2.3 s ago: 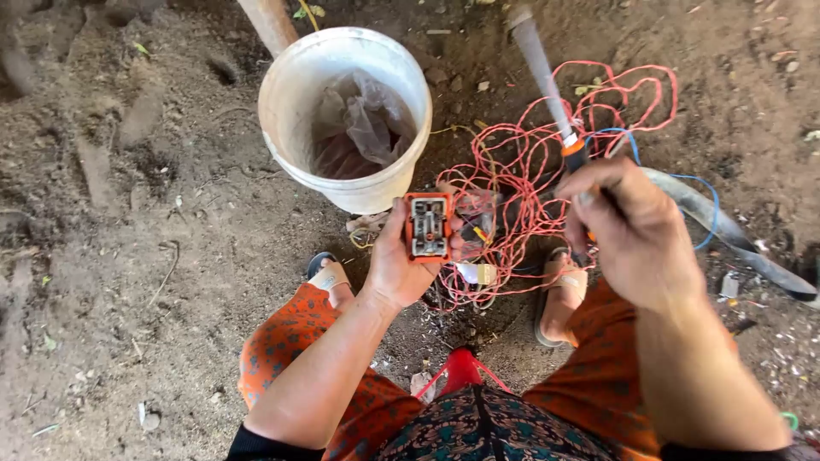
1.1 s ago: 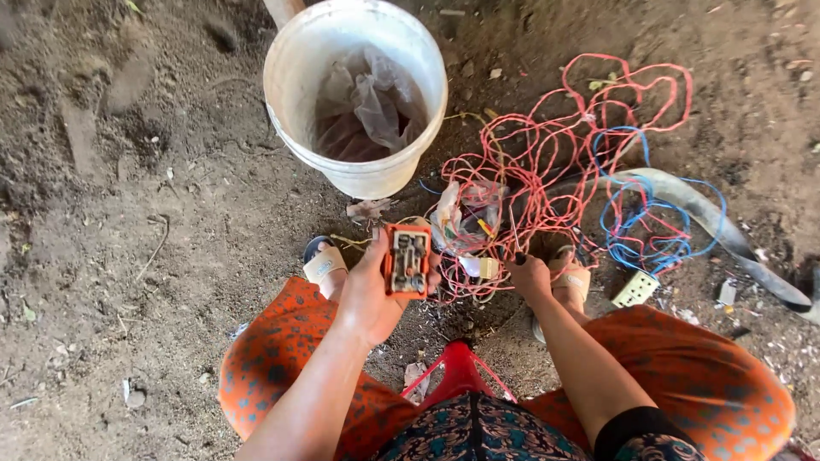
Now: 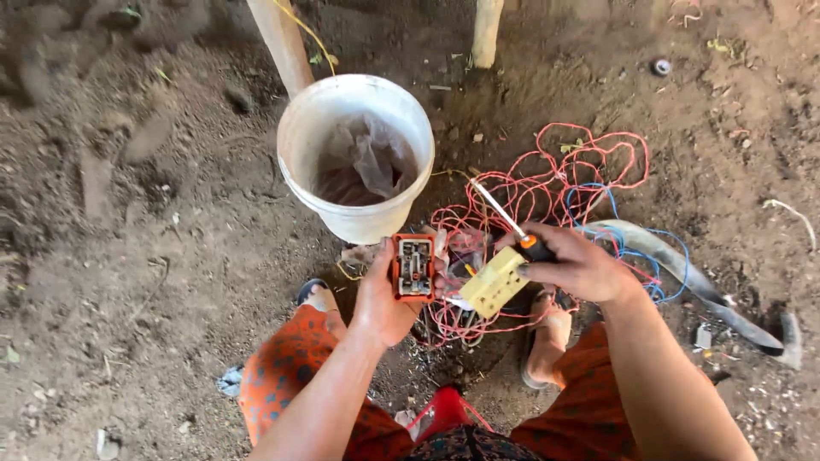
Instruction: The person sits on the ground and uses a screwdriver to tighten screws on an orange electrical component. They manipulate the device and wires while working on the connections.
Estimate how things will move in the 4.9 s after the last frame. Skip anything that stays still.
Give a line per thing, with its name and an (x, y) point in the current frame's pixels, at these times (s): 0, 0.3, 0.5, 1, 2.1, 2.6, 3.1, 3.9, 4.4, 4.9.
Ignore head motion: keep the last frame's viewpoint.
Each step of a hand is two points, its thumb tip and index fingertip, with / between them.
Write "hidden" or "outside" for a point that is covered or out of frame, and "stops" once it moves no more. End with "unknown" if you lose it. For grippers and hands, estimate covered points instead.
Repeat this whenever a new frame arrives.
orange electrical socket base: (414, 268) (424, 272) (439, 275) (443, 271) (377, 273) (352, 263) (315, 209) (332, 161) (313, 163) (335, 171)
orange and black screwdriver: (527, 241) (509, 224) (499, 234) (482, 230) (513, 228) (488, 265) (452, 126) (411, 284) (371, 274) (374, 253)
cream socket faceplate: (495, 283) (479, 272) (480, 283) (469, 276) (491, 248) (466, 271) (415, 292) stops
left hand: (387, 238)/(429, 244) (397, 240)/(440, 247) (420, 241)/(467, 248) (440, 241)/(476, 248) (347, 248)/(404, 236) (320, 242)/(372, 233) (274, 182)/(335, 171) (276, 136)/(346, 112) (256, 144)/(323, 114) (280, 150)/(348, 121)
right hand: (518, 270)/(497, 249) (512, 256)/(489, 235) (502, 259)/(480, 237) (482, 255)/(462, 237) (502, 237)/(510, 226) (482, 271)/(485, 272) (446, 127)/(441, 114) (426, 300)/(415, 275) (357, 304)/(353, 279) (367, 285)/(367, 256)

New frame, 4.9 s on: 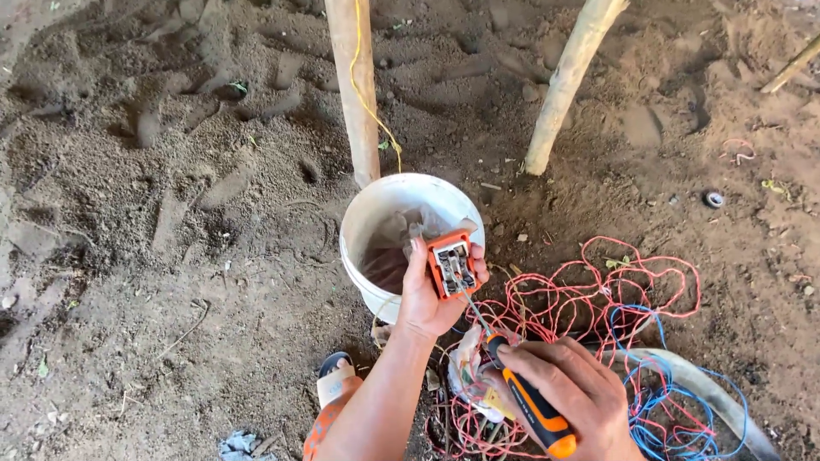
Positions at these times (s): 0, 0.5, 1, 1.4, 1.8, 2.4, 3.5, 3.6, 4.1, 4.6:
orange electrical socket base: (454, 266) (454, 268) (458, 270) (451, 270) (450, 273) (460, 280) stops
orange and black screwdriver: (502, 352) (515, 348) (510, 348) (550, 355) (547, 359) (528, 355) (563, 373) (558, 369) (550, 366) (545, 365)
left hand: (417, 240)/(472, 228) (420, 243)/(475, 237) (427, 247)/(479, 238) (414, 247)/(472, 234) (413, 247)/(474, 238) (422, 248)/(489, 242) (415, 249)/(482, 244) stops
right hand: (488, 379)/(500, 354) (501, 392)/(509, 357) (490, 384)/(527, 351) (544, 393)/(570, 356) (544, 399)/(569, 359) (518, 401)/(544, 361) (565, 409)/(591, 374) (556, 402)/(587, 372) (550, 397)/(575, 365) (539, 398)/(568, 369)

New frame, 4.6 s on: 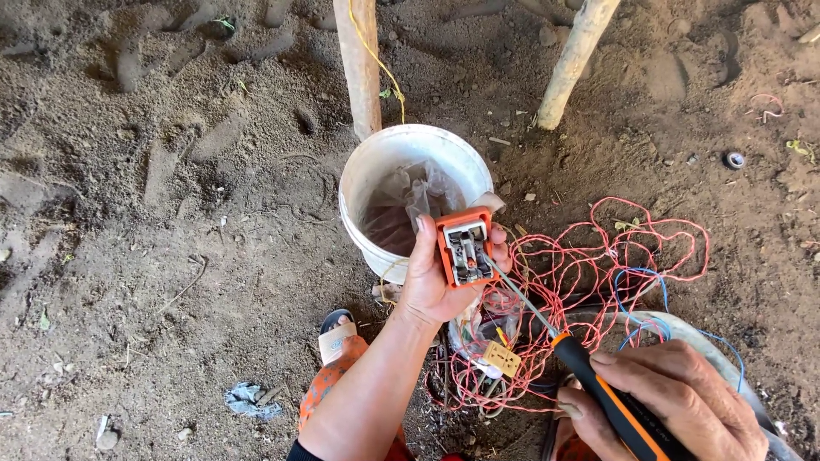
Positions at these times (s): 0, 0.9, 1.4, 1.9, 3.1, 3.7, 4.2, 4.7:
orange electrical socket base: (466, 248) (459, 232) (459, 239) (466, 261) (455, 287) (457, 287) (454, 278) (470, 242)
orange and black screwdriver: (569, 350) (591, 338) (595, 339) (600, 368) (564, 417) (560, 412) (559, 403) (739, 460)
left hand: (422, 221)/(498, 210) (413, 206)/(470, 196) (427, 210)/(485, 209) (449, 217)/(497, 240) (443, 225)/(487, 270) (441, 226)/(495, 272) (420, 229)/(493, 255) (423, 219)/(487, 209)
right hand: (560, 384)/(597, 356) (581, 377)/(615, 338) (591, 378)/(628, 348) (605, 418)/(639, 380) outside/(594, 438) (589, 460)/(590, 429) (551, 453)/(595, 410) (670, 398)/(712, 403)

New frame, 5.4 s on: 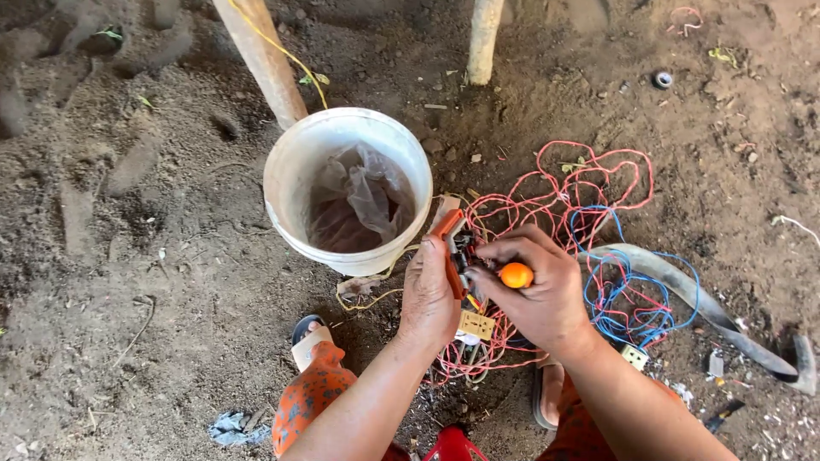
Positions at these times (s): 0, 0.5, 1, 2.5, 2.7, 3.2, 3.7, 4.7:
orange electrical socket base: (454, 254) (455, 252) (455, 252) (472, 248) (474, 250) (476, 251) (479, 256) (480, 258)
orange and black screwdriver: (515, 275) (500, 269) (492, 268) (540, 261) (523, 265) (515, 266) (518, 275) (519, 256)
left hand: (429, 233)/(455, 215) (437, 234)/(454, 206) (425, 234)/(456, 218) (454, 241)/(449, 199) (458, 248)/(450, 208) (467, 256)/(460, 214) (471, 250)/(481, 215) (470, 266)/(455, 195)
right hand: (468, 267)/(476, 251) (467, 254)/(476, 245) (479, 250)/(474, 242) (499, 257)/(499, 245) (487, 259)/(496, 246) (492, 255)/(501, 253) (492, 258)/(498, 260) (495, 252)/(502, 256)

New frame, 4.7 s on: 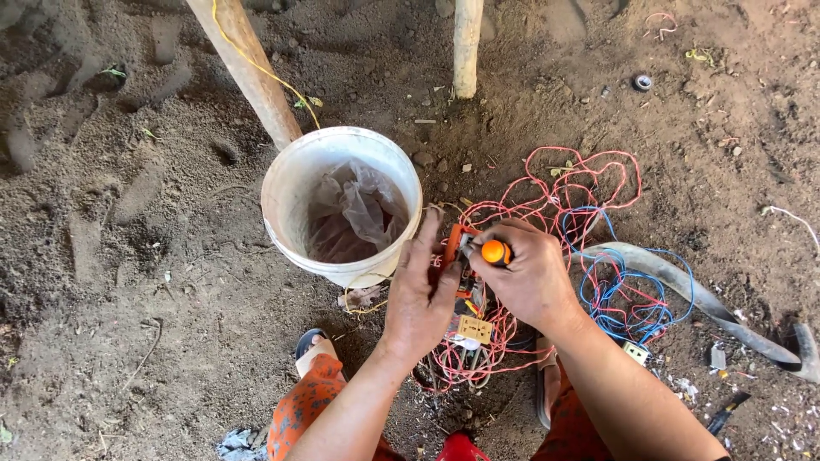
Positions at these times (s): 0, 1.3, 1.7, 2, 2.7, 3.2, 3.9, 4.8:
orange electrical socket base: (457, 256) (460, 279) (453, 297) (455, 294) (453, 296) (456, 286) (445, 285) (442, 296)
orange and black screwdriver: (495, 252) (533, 270) (502, 332) (494, 341) (478, 350) (503, 309) (494, 278) (489, 289)
left hand: (449, 264)/(431, 199) (426, 276)/(374, 207) (413, 284)/(379, 209) (424, 295)/(386, 205) (432, 285)/(419, 205) (421, 278)/(398, 208) (413, 292)/(391, 237) (413, 304)/(347, 232)
right hand: (472, 250)/(479, 254) (502, 306)/(489, 201) (462, 356)/(471, 238) (455, 350)/(480, 242) (457, 351)/(470, 255) (467, 337)/(466, 232) (479, 329)/(434, 229) (474, 344)/(432, 241)

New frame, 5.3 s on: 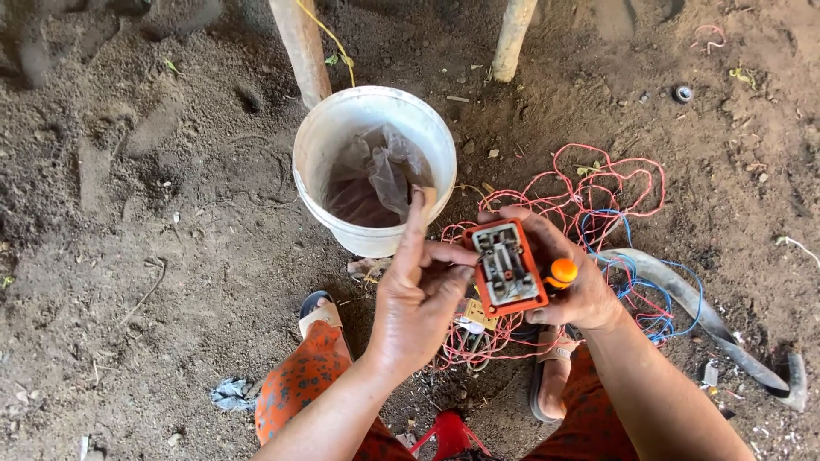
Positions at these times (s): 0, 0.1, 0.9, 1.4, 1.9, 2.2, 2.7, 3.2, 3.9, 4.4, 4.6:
orange electrical socket base: (506, 266) (508, 271) (504, 296) (507, 320) (518, 317) (519, 319) (527, 322) (533, 316) (530, 324) (522, 324) (526, 332)
orange and black screwdriver: (561, 273) (562, 279) (564, 313) (564, 344) (576, 346) (576, 350) (587, 350) (599, 329) (592, 348) stops
left hand: (466, 278)/(416, 198) (469, 273)/(416, 188) (475, 294)/(430, 208) (481, 324)/(491, 260) (488, 310)/(499, 270) (495, 311)/(508, 269) (501, 319)/(511, 281) (494, 303)/(504, 256) (505, 313)/(513, 251) (496, 316)/(510, 263) (506, 327)/(517, 261)
right hand: (532, 324)/(503, 208) (532, 327)/(503, 212) (526, 358)/(516, 240) (525, 370)/(519, 280) (532, 366)/(537, 272) (530, 369)/(530, 273) (543, 376)/(536, 268) (552, 377)/(542, 251) (541, 379)/(541, 275) (533, 378)/(533, 280) (541, 383)/(533, 282)

